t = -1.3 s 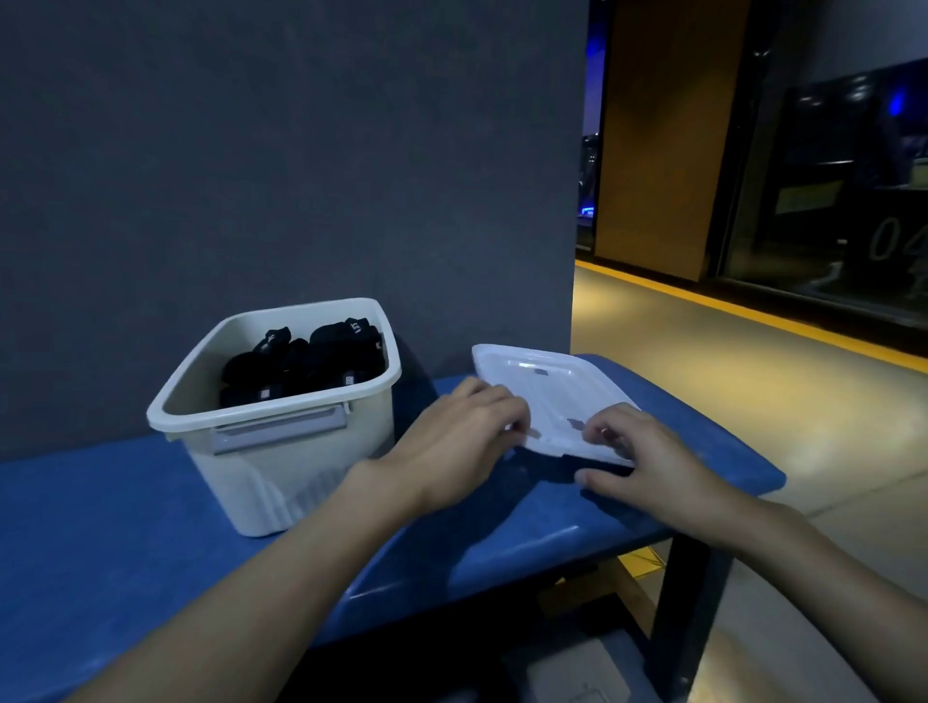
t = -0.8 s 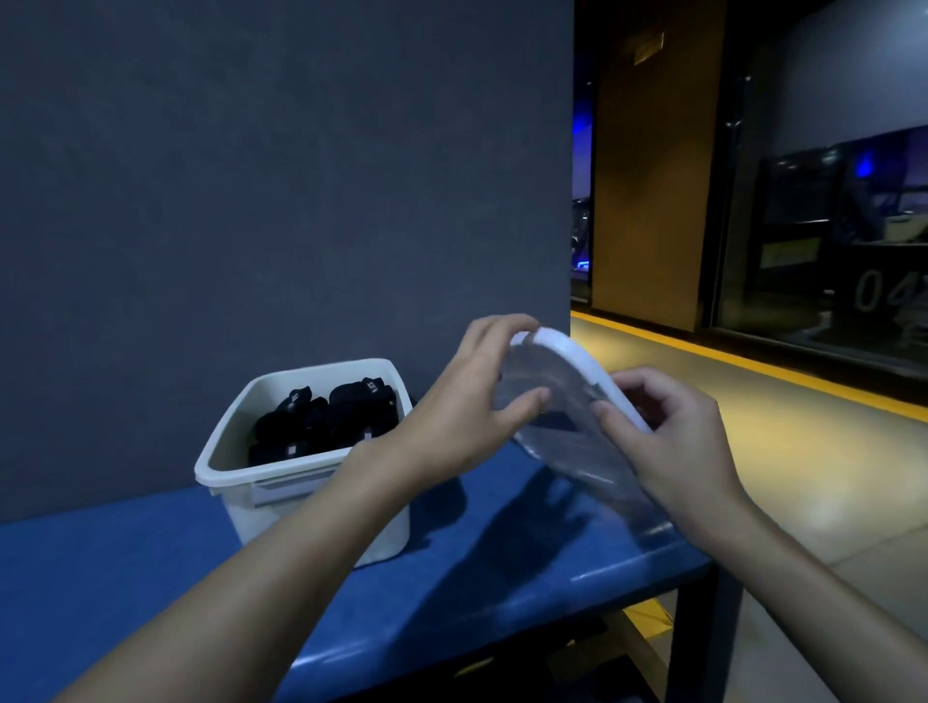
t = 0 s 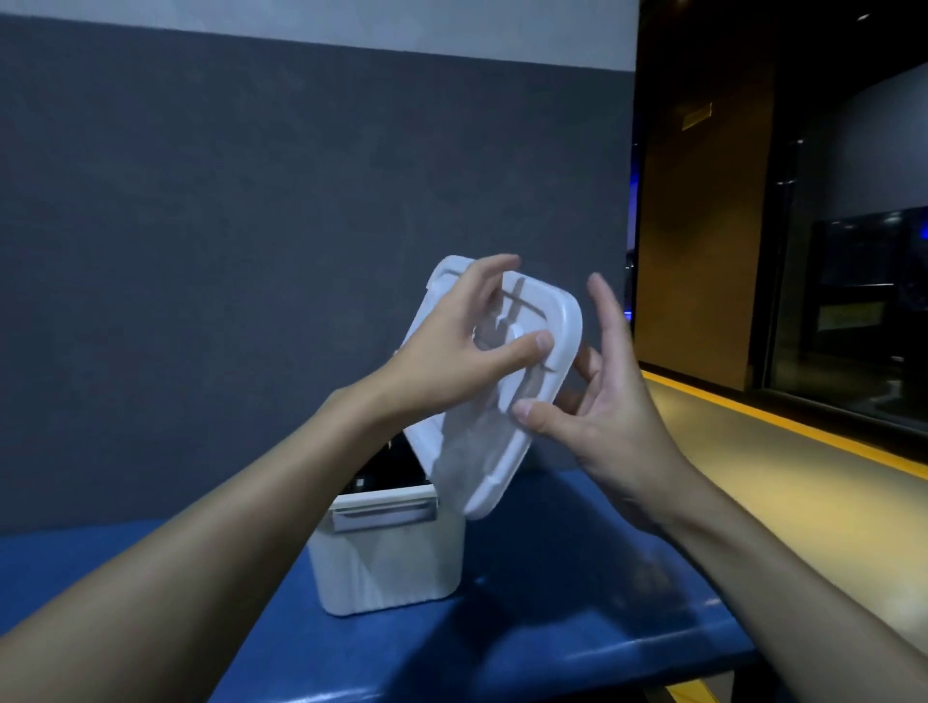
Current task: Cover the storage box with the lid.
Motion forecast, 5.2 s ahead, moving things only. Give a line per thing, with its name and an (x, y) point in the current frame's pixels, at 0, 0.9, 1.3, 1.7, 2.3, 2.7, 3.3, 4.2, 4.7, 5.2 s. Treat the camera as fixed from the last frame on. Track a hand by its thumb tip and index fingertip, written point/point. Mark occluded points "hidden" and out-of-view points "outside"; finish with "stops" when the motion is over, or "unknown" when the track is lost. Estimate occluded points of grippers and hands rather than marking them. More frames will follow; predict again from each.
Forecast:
white plastic lid with gray handle: (486, 384) (384, 435) (387, 443) (378, 451) (377, 451) (378, 451) (378, 452) (376, 457) (389, 458) (393, 453)
left hand: (548, 335)/(521, 264) (381, 501)/(399, 456) (366, 505)/(383, 472) (354, 512)/(374, 478) (355, 514)/(375, 473) (359, 500)/(374, 476) (330, 526)/(346, 473) (364, 505)/(368, 461) (348, 487)/(345, 479) (297, 458)/(291, 473)
right hand: (520, 408)/(581, 277) (420, 471)/(472, 418) (431, 485)/(472, 438) (445, 488)/(460, 461) (427, 512)/(434, 472) (427, 501)/(436, 479) (410, 510)/(418, 471) (452, 511)/(451, 475) (416, 497)/(435, 481) (345, 497)/(367, 457)

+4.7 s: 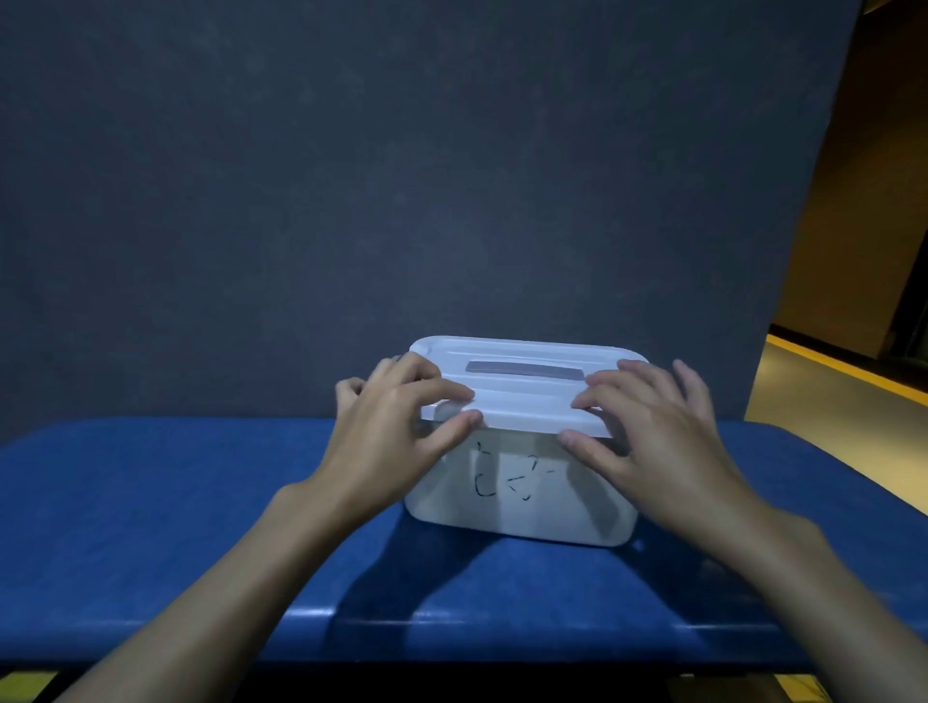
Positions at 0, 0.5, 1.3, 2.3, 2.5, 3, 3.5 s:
white plastic lid with gray handle: (525, 383) (523, 378) (536, 379) (410, 369) (400, 364) (388, 351) (386, 349)
white plastic storage box: (522, 475) (517, 473) (522, 476) (409, 454) (398, 445) (385, 423) (384, 421)
left hand: (481, 410)/(472, 400) (417, 373)/(408, 388) (428, 377)/(418, 370) (345, 401)/(330, 361) (337, 398)/(322, 356) (335, 385)/(321, 346) (343, 383)/(338, 338)
right hand: (561, 429)/(572, 415) (477, 420)/(488, 380) (478, 426)/(491, 383) (434, 410)/(469, 373) (421, 404)/(457, 363) (406, 384)/(443, 351) (415, 371)/(449, 350)

